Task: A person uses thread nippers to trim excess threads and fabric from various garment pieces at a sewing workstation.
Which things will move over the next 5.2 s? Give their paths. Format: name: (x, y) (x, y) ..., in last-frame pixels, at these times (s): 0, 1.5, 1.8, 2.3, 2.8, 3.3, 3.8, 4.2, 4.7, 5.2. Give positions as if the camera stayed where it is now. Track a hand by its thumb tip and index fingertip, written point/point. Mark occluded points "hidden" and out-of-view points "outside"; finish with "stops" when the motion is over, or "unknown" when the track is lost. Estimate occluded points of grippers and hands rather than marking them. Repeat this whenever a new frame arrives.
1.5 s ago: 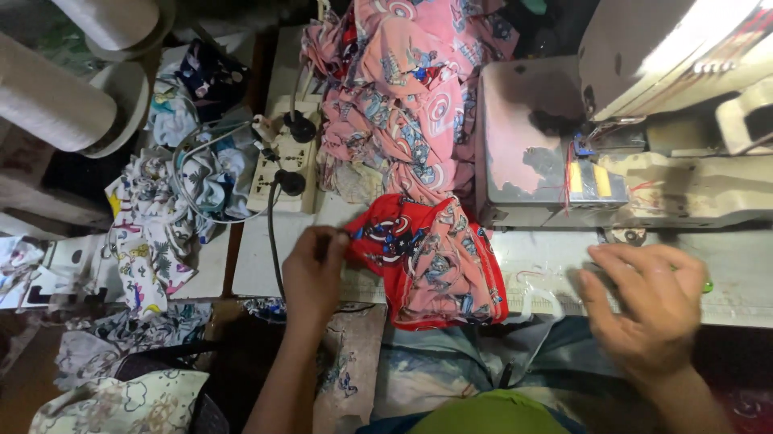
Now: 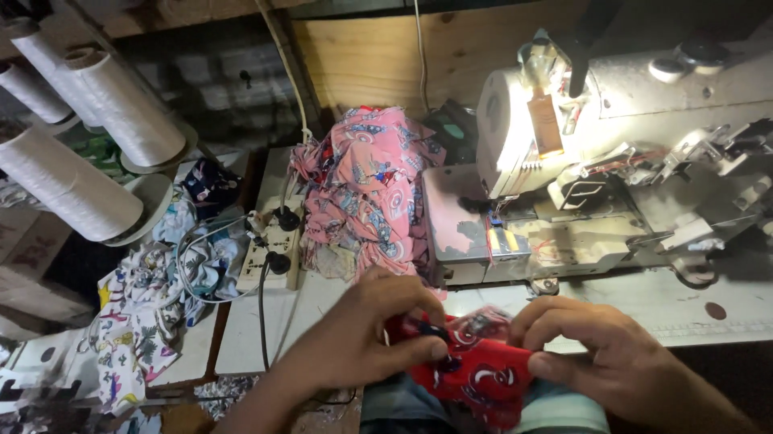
red superhero-print garment: (471, 362) (415, 354) (433, 272) (459, 283) (458, 281) (455, 281) (446, 282) (450, 271) (444, 260) (459, 287)
left hand: (446, 349)/(441, 329) (405, 292)/(405, 293) (462, 195)/(450, 185) (473, 216)/(459, 219) (465, 200)/(481, 182) (458, 198)/(481, 182) (452, 193)/(474, 177) (465, 175)/(472, 171) (457, 152)/(447, 138) (426, 327)/(413, 248)
right hand: (529, 361)/(531, 368) (465, 405)/(467, 402) (487, 293)/(483, 289) (523, 315)/(519, 323) (520, 324)/(512, 325) (508, 321)/(505, 323) (504, 321)/(500, 315) (500, 327)/(501, 321) (503, 288)/(493, 288) (523, 323)/(514, 321)

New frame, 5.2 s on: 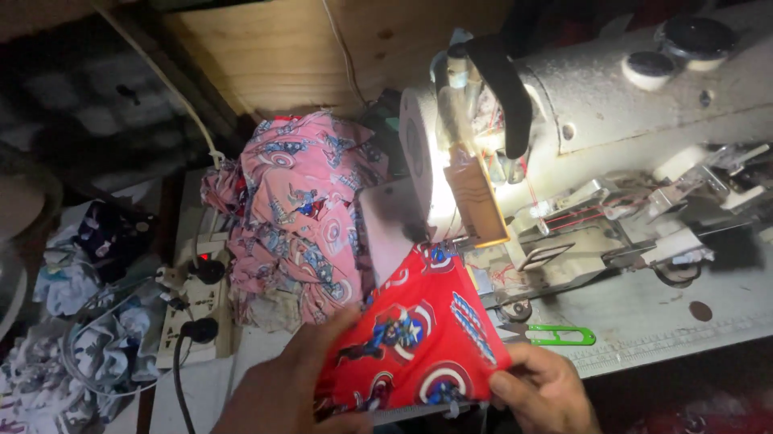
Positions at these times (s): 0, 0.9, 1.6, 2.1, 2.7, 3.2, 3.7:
red superhero-print garment: (417, 344) (400, 336) (405, 329) (420, 326) (407, 334) (423, 325) (401, 348)
left hand: (378, 414)/(357, 300) (294, 400)/(290, 336) unknown
right hand: (496, 379)/(486, 370) (476, 370)/(474, 349) (475, 352)/(470, 339) (472, 338)/(466, 332) (470, 362)/(466, 347) (476, 343)/(468, 331) (483, 382)/(481, 361)

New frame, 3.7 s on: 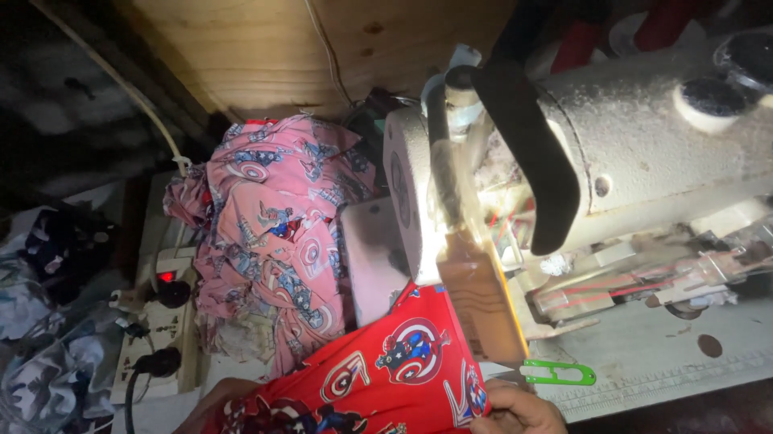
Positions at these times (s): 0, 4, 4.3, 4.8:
red superhero-print garment: (386, 374) (328, 327) (356, 316) (268, 371)
green thread nippers: (551, 373) (551, 373) (551, 373) (544, 335)
left hand: (254, 399)/(265, 378) (406, 256)/(401, 273) (344, 231)/(345, 224) (372, 340)/(342, 353)
right hand: (474, 425)/(472, 401) outside (657, 373)/(642, 368) (540, 359)/(546, 326)

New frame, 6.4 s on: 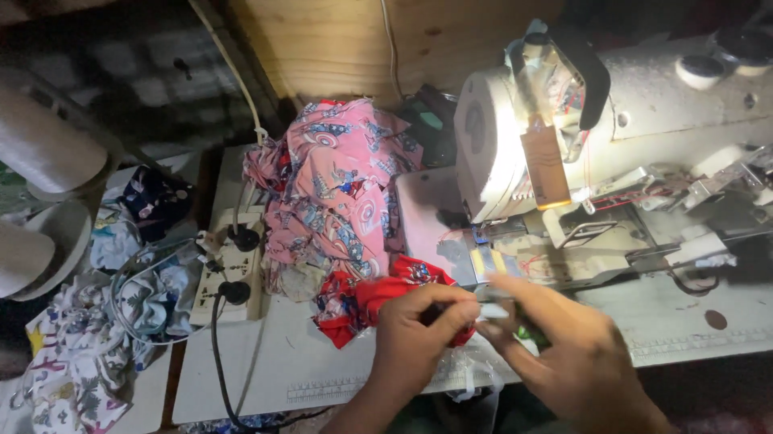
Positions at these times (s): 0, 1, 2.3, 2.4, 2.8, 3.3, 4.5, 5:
red superhero-print garment: (380, 299) (386, 302) (397, 323) (398, 323) (401, 322) (406, 325) (430, 331) (429, 337)
green thread nippers: (513, 323) (523, 314) (486, 379) (487, 371) (484, 371) (502, 385) (530, 360) (531, 366)
left hand: (473, 306)/(471, 301) (438, 300)/(443, 304) (432, 423)/(446, 431) (438, 425)/outside (461, 423)/outside (445, 424)/(451, 433) (452, 329)/(448, 334) (465, 337)/(457, 343)
right hand: (483, 329)/(498, 281) (492, 311)/(507, 294) (466, 387)/(485, 364) (468, 383)/(488, 360) (473, 375)/(491, 359) (480, 383)/(487, 347) (512, 364)/(509, 338) (507, 370)/(502, 358)

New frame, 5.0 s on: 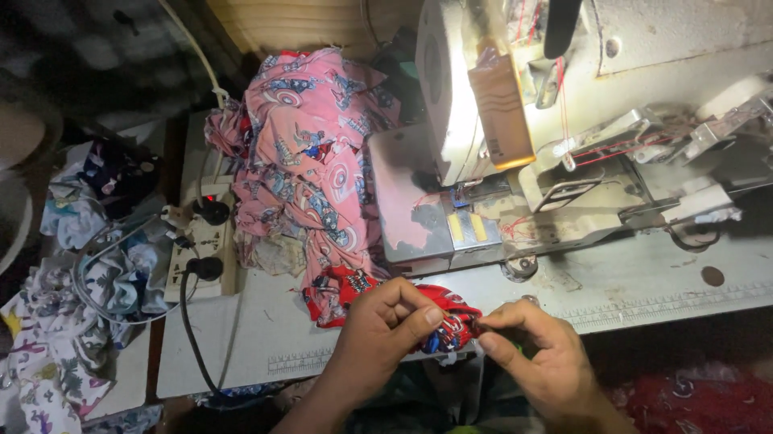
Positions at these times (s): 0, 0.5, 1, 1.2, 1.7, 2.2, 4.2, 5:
red superhero-print garment: (405, 311) (384, 310) (377, 307) (377, 307) (378, 302) (391, 317) hidden hidden
green thread nippers: (513, 338) (506, 360) (504, 362) (503, 363) (514, 336) (582, 321) (626, 276) (626, 276)
pink inside-out printed garment: hidden hidden hidden hidden hidden hidden (232, 140) (372, 375)
left hand: (441, 312)/(433, 317) (450, 320)/(447, 322) (452, 323)/(449, 328) (451, 323)/(449, 327) (458, 339)/(454, 344) (427, 366)/(420, 365) (162, 89)/(187, 110) (354, 376)/(368, 375)
right hand: (487, 342)/(484, 329) (480, 374)/(481, 342) (474, 376)/(477, 344) (471, 377)/(475, 348) (469, 360)/(465, 335) (542, 317)/(538, 333) unknown

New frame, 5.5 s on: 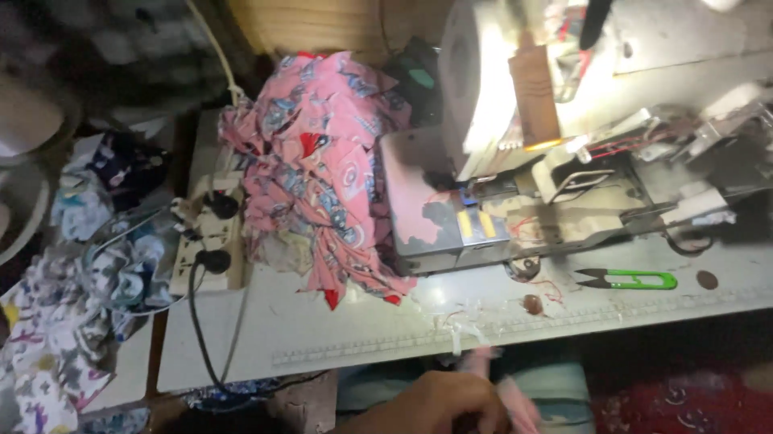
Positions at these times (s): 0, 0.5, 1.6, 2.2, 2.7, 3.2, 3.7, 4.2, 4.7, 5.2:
green thread nippers: (628, 280) (628, 280) (628, 280) (628, 280) (616, 274) (490, 334) (568, 310) (639, 257) stops
pink inside-out printed garment: (498, 392) (595, 403) (353, 309) (346, 304) (351, 316) (360, 310) (353, 310) stops
left hand: outside (406, 417)/(393, 429) (431, 381)/(435, 377) (410, 378)/(413, 369) (455, 336)/(459, 335) (479, 320)/(477, 324) (479, 321)/(482, 324) (479, 365)/(478, 360) (408, 376)/(411, 374) (395, 393)/(392, 384)

